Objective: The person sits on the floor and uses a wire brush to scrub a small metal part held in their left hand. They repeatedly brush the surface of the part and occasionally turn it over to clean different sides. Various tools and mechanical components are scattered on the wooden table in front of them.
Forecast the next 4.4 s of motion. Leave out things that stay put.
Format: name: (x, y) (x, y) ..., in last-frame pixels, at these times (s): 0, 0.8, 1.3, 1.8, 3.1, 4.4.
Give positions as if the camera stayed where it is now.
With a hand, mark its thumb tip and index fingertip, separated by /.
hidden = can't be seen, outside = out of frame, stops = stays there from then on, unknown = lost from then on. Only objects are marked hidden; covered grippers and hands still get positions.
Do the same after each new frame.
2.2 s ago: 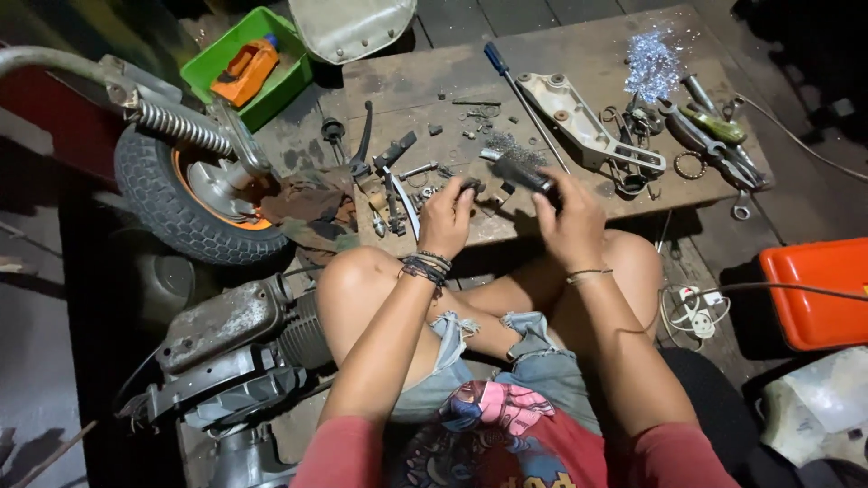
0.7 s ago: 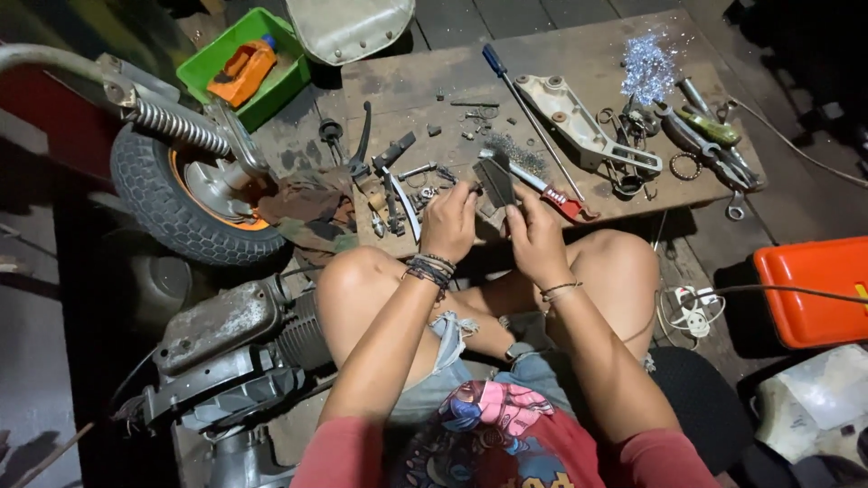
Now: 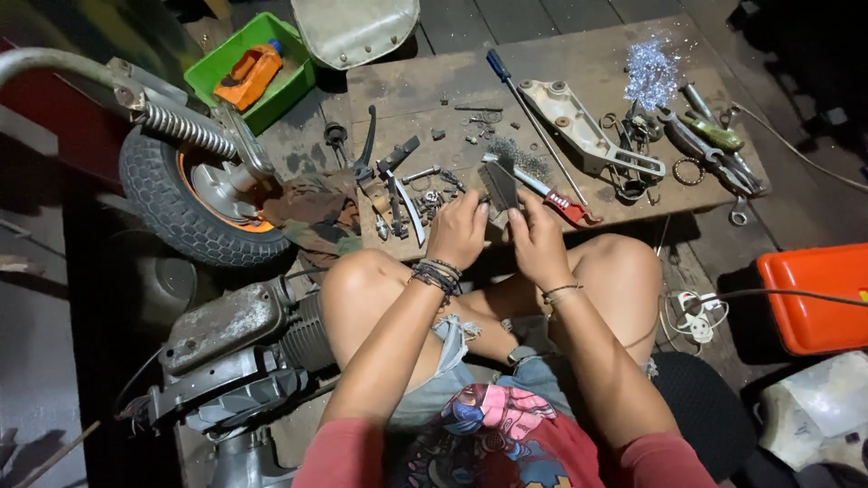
small metal part: (483, 198) (475, 190) (482, 196) (456, 179) (484, 201) (434, 177)
left hand: (485, 205)/(477, 216) (474, 195)/(479, 197) (481, 200)/(480, 206) (451, 188)/(462, 184) (481, 205)/(488, 208) (435, 181)/(444, 178)

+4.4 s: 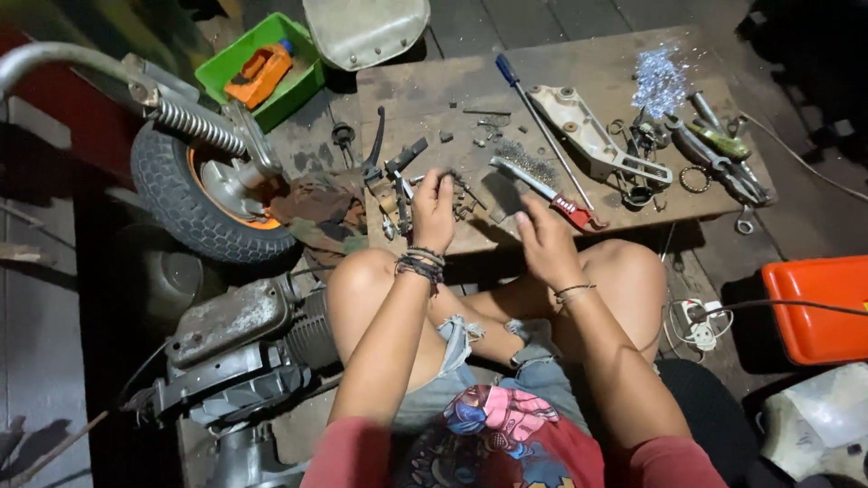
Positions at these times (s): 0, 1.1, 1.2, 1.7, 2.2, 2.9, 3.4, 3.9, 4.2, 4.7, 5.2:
black bristle hand brush: (502, 194) (501, 192) (504, 189) (501, 189) (501, 197) (499, 191) (504, 186) (503, 183) (515, 194) (529, 192) (525, 195)
small metal part: (445, 176) (477, 189) (490, 202) (481, 191) (441, 177) (459, 182) (464, 186) (475, 190) (478, 196) (480, 201) (486, 200)
left hand: (446, 180)/(455, 178) (476, 198)/(484, 204) (489, 209)/(496, 211) (478, 200)/(487, 201) (442, 180)/(450, 176) (464, 190)/(470, 184) (466, 192)/(475, 188) (476, 198)/(482, 194) (483, 204)/(485, 201) (480, 205)/(484, 208) (484, 207)/(491, 205)
right hand: (524, 219)/(519, 199) (519, 218)/(513, 200) (521, 214)/(515, 195) (520, 217)/(515, 198) (521, 222)/(516, 206) (514, 217)/(503, 199) (518, 214)/(513, 192) (524, 211)/(515, 195) (528, 219)/(533, 193) (543, 213)/(552, 189) (537, 217)/(545, 194)

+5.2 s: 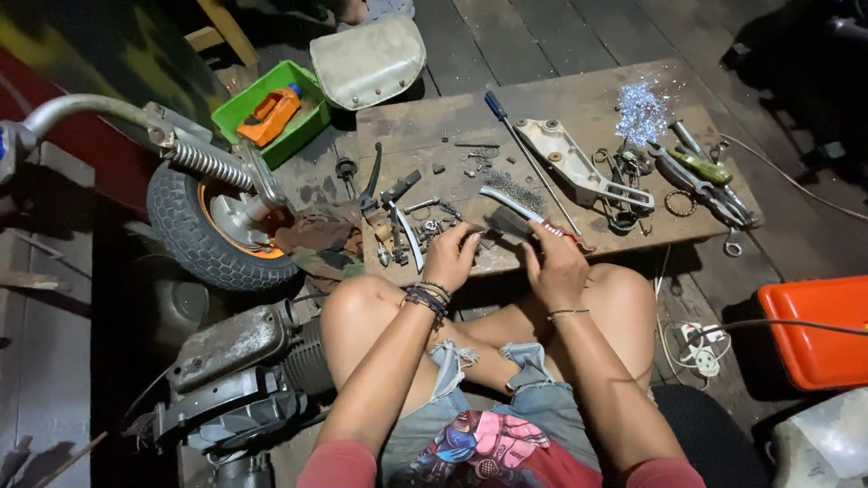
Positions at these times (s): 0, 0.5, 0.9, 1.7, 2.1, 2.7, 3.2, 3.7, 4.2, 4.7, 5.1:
black bristle hand brush: (514, 225) (515, 231) (513, 231) (517, 231) (510, 236) (507, 241) (515, 235) (505, 235) (497, 243) (502, 219) (494, 225)
small metal part: (476, 230) (472, 228) (477, 232) (474, 234) (477, 237) (476, 237) (475, 238) (472, 237) (468, 237) (453, 241) (452, 239)
left hand: (474, 238)/(481, 235) (471, 237)/(478, 233) (476, 239)/(481, 236) (477, 240)/(479, 239) (478, 242)/(477, 242) (478, 241)/(476, 245) (478, 242)/(480, 244) (466, 230)/(474, 239) (463, 233)/(475, 233) (450, 226)/(457, 229) (449, 222)/(455, 226)
right hand: (527, 245)/(532, 223) (524, 251)/(534, 229) (527, 250)/(534, 230) (529, 252)/(540, 231) (525, 257)/(534, 236) (519, 260)/(528, 237) (528, 255)/(539, 235) (516, 255)/(527, 236) (512, 260)/(521, 236) (515, 238)/(520, 217) (509, 243)/(517, 220)

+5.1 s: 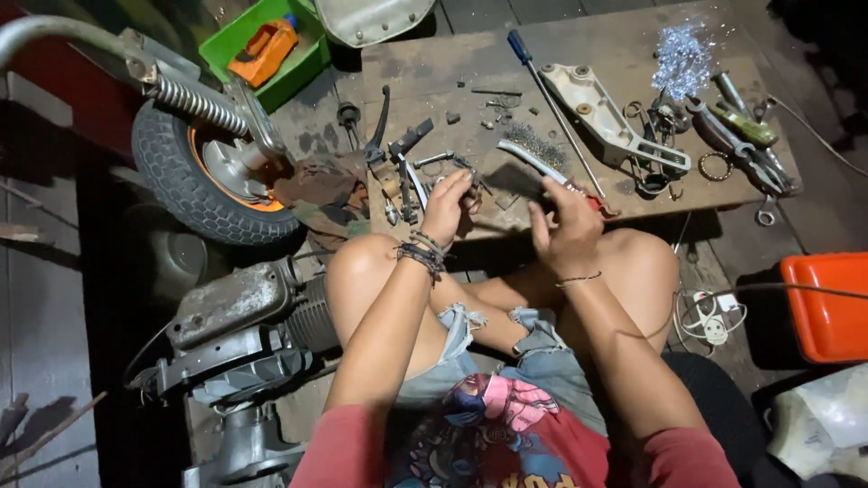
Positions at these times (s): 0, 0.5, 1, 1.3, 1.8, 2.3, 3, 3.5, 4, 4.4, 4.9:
black bristle hand brush: (518, 182) (521, 168) (498, 179) (500, 183) (494, 184) (503, 183) (513, 186) (504, 182) (492, 177) (519, 182) (507, 175)
small metal part: (469, 195) (472, 194) (478, 198) (475, 195) (485, 208) (483, 197) (458, 185) (469, 187) (486, 199) (445, 184) (462, 176)
left hand: (467, 177)/(473, 182) (469, 174)/(473, 192) (480, 184)/(474, 198) (476, 180)/(471, 194) (488, 190)/(479, 205) (487, 186)/(478, 201) (454, 167)/(453, 189) (467, 168)/(466, 186) (486, 191)/(489, 200) (437, 161)/(445, 177) (457, 166)/(467, 171)
right hand: (533, 203)/(545, 178) (539, 190)/(526, 186) (519, 201)/(514, 191) (520, 203)/(516, 193) (514, 205)/(511, 193) (522, 202)/(516, 192) (532, 205)/(529, 193) (521, 202)/(519, 190) (515, 198)/(512, 187) (540, 202)/(536, 193) (526, 195)/(526, 171)

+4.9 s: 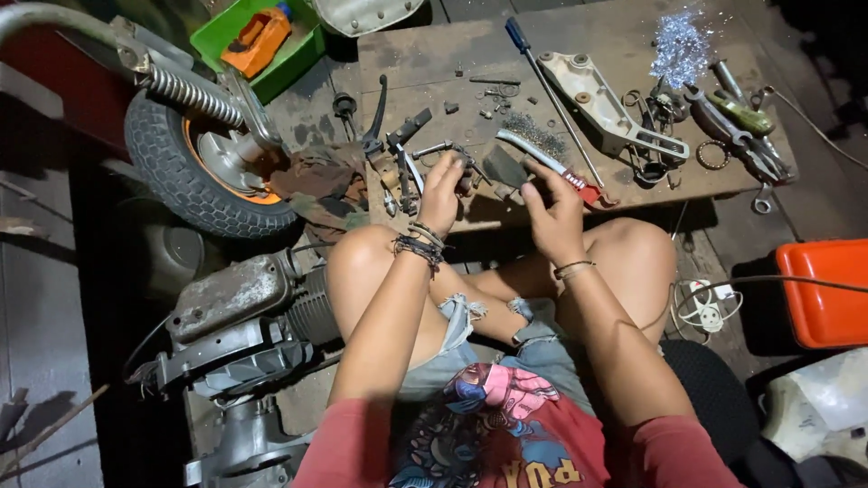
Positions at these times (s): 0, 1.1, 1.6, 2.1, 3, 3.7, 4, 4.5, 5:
black bristle hand brush: (506, 168) (505, 175) (500, 177) (495, 185) (495, 178) (499, 180) (497, 180) (499, 181) (508, 183)
small metal part: (461, 169) (484, 183) (494, 200) hidden hidden hidden hidden hidden (450, 171)
left hand: (455, 160)/(466, 164) (483, 189)/(489, 196) (490, 197)/(493, 204) (488, 200)/(492, 209) (492, 196)/(492, 207) (497, 202)/(502, 211) (497, 200)/(494, 212) (477, 182)/(485, 191) (440, 152)/(448, 161)
right hand: (525, 187)/(525, 164) (517, 198)/(515, 181) (514, 203)/(514, 178) (512, 211)/(508, 174) (515, 204)/(514, 157) (519, 211)/(519, 162) (516, 209)/(515, 160) (519, 208)/(516, 160) (523, 209)/(521, 166)

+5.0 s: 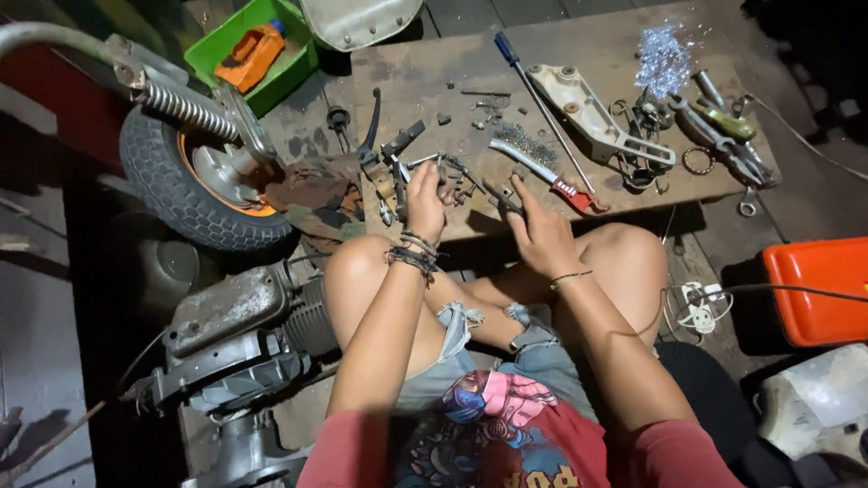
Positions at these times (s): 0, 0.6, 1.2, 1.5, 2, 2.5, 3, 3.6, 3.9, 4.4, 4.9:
small metal part: (443, 187) (481, 211) (467, 199) (469, 206) (472, 204) (475, 202) hidden hidden hidden hidden hidden
left hand: (434, 169)/(441, 177) (480, 208)/(496, 204) (461, 179)/(472, 179) (464, 187)/(475, 183) (488, 216)/(496, 217) (472, 186)/(479, 182) (483, 191)/(485, 182) (482, 211)/(497, 209) (486, 218)/(498, 217) (467, 192)/(478, 193) (491, 216)/(492, 227)
right hand: (516, 222)/(513, 181) (505, 218)/(505, 185) (506, 213)/(508, 171) (497, 212)/(499, 170) (496, 212)/(502, 167) (507, 214)/(509, 173) (512, 216)/(512, 176) (504, 214)/(502, 177) stops

